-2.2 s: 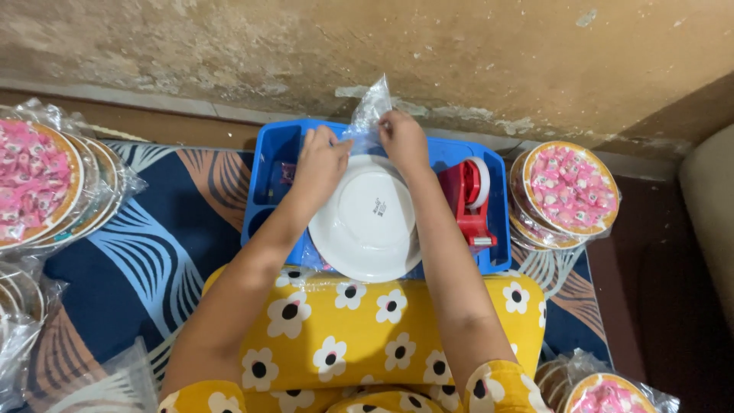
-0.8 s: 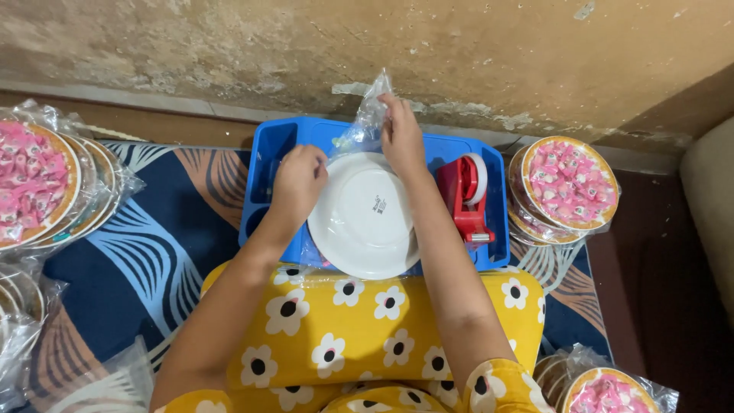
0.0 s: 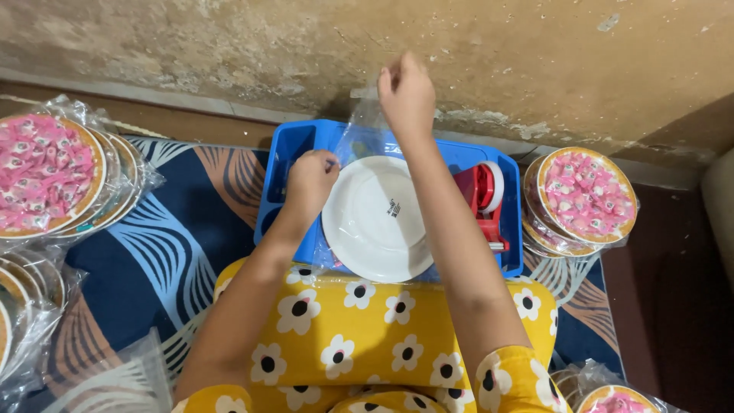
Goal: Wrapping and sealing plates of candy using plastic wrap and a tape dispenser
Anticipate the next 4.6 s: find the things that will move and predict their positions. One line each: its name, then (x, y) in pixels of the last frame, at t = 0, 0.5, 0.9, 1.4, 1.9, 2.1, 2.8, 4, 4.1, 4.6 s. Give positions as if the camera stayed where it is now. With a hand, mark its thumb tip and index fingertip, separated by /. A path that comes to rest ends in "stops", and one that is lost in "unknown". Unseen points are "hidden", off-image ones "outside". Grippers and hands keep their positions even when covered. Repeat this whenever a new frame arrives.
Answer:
left hand: (336, 169)/(334, 163) (339, 176)/(331, 165) (345, 179)/(346, 165) (352, 175)/(359, 169) (385, 154)/(392, 149) (394, 150)/(404, 144) (396, 118)/(388, 120) (405, 95)/(396, 101) (399, 96)/(391, 105) (403, 116)/(384, 107)
right hand: (387, 74)/(395, 76) (362, 130)/(365, 133) (373, 125)/(376, 116) (397, 116)/(403, 101) (435, 122)/(458, 103) (435, 139)/(448, 124) (399, 156)/(401, 132) (406, 167)/(396, 149) (407, 167)/(395, 151) (407, 169)/(392, 154)

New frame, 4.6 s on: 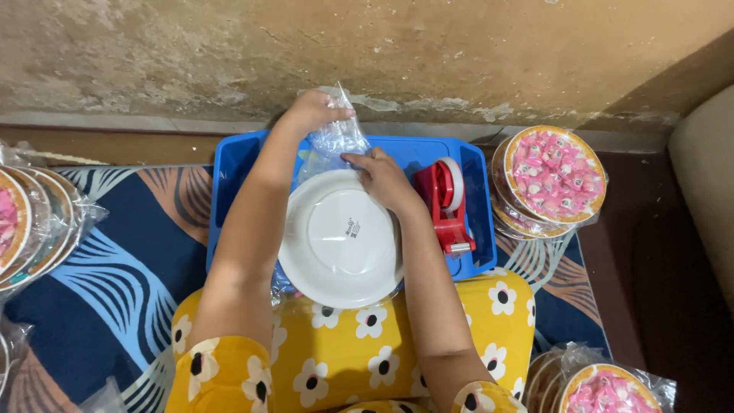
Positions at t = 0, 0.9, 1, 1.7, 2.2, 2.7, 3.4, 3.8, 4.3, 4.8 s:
left hand: (354, 114)/(335, 106) (329, 99)/(317, 98) (317, 113)/(301, 121) (336, 154)/(330, 149) (333, 144)/(335, 142) (346, 123)/(335, 116) (345, 125)/(343, 112) (339, 123)/(345, 116) (336, 129)/(345, 129) (337, 129)/(338, 119)
right hand: (362, 173)/(345, 159) (350, 128)/(348, 123) (350, 129)/(346, 121) (350, 124)/(343, 115) (341, 131)/(345, 126) (346, 127)/(346, 124) (352, 123)/(351, 105) (359, 124)/(351, 115) (353, 132)/(357, 129) (351, 130)/(352, 123)

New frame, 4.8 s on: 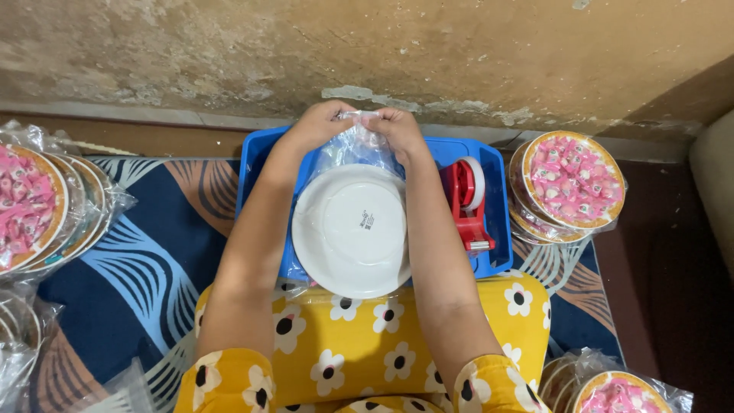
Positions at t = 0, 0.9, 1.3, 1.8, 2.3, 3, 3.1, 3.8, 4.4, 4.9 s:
left hand: (354, 123)/(355, 113) (350, 132)/(357, 130) (349, 133)/(357, 133) (349, 135)/(350, 130) (347, 135)/(352, 129) (348, 134)/(343, 141) (351, 131)/(349, 138) (356, 140)/(354, 119) (362, 143)/(361, 136) (361, 139)/(361, 134)
right hand: (367, 125)/(368, 118) (380, 127)/(376, 123) (370, 137)/(367, 125) (369, 135)/(367, 125) (376, 138)/(374, 132) (373, 137)/(374, 137) (374, 135)/(373, 135) (375, 135)/(369, 134) (377, 140)/(379, 131) (384, 149)/(403, 131)

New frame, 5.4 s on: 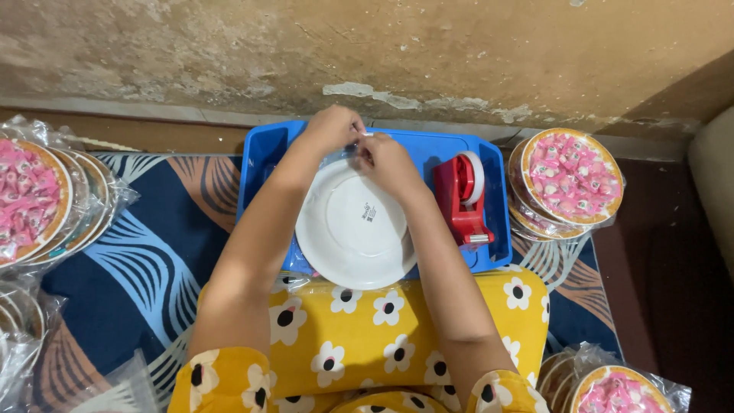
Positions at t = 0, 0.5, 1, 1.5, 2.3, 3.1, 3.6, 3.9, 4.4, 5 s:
white plate in clear plastic bag: (357, 221) (356, 221) (356, 224) (354, 224) (356, 224) (360, 220) (358, 222) (359, 222) (355, 213) (394, 245)
left hand: (357, 139)/(358, 137) (357, 137)/(356, 136) (356, 142)/(359, 137) (359, 151)/(355, 151) (353, 165)/(342, 164) (344, 155)/(349, 149) (351, 155)/(348, 158) (350, 159)/(354, 150) (342, 133)/(342, 131) (399, 173)/(399, 187)
right hand: (362, 164)/(360, 159) (346, 162)/(355, 164) (358, 167)/(366, 150) (357, 166)/(372, 152) (370, 158)/(374, 159) (376, 160)/(374, 148) (379, 155)/(373, 154) (378, 162)/(377, 165) (373, 144)/(371, 144) (436, 179)/(428, 163)

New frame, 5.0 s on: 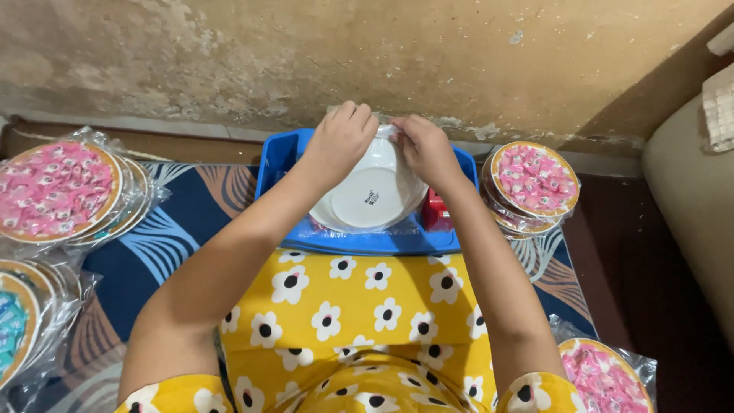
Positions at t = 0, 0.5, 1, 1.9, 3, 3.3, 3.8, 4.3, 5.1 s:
white plate in clear plastic bag: (367, 184) (373, 191) (374, 193) (372, 202) (374, 215) (372, 214) (372, 205) (379, 201) (381, 201)
left hand: (367, 126)/(365, 130) (387, 142)/(380, 133) (382, 155)/(387, 135) (400, 167)/(418, 145) (404, 168)/(412, 175) (404, 174)/(411, 173) (409, 168)/(396, 166) (405, 163)/(393, 158) (407, 161)/(396, 156)
right hand: (396, 135)/(390, 124) (396, 155)/(400, 133) (408, 154)/(402, 144) (410, 167)/(417, 156) (417, 178)/(412, 183) (413, 185)/(409, 182) (413, 195)/(405, 177) (461, 200)/(457, 184) (446, 186)/(444, 195)

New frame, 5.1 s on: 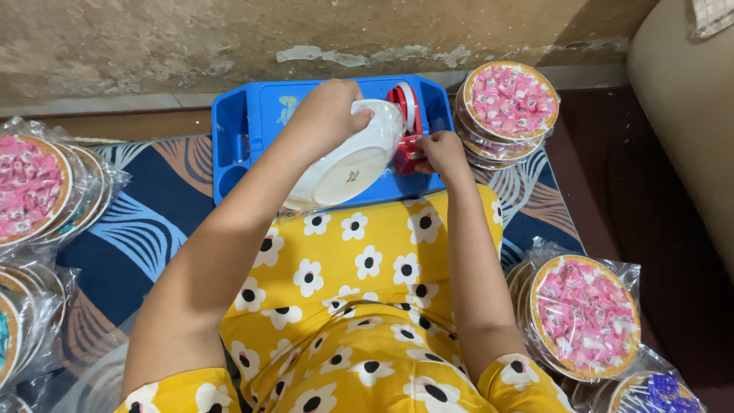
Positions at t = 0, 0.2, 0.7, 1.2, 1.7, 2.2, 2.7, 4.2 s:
strip of clear tape: hidden hidden (422, 161) (422, 165) (424, 164) (429, 170) (394, 107) (380, 115)
left hand: (368, 112)/(356, 109) (367, 112)/(355, 109) (366, 114)/(354, 100) (366, 115)/(353, 99) (366, 118)/(353, 101) (367, 112)/(356, 107) (372, 124)/(366, 92) (372, 118)/(370, 99)
right hand: (421, 138)/(422, 147) (425, 135)/(423, 146) (423, 162)/(422, 170) (425, 167)/(426, 174) (425, 162)/(423, 175) (429, 170)/(434, 180) (408, 100)/(401, 119) (388, 116)/(389, 117)

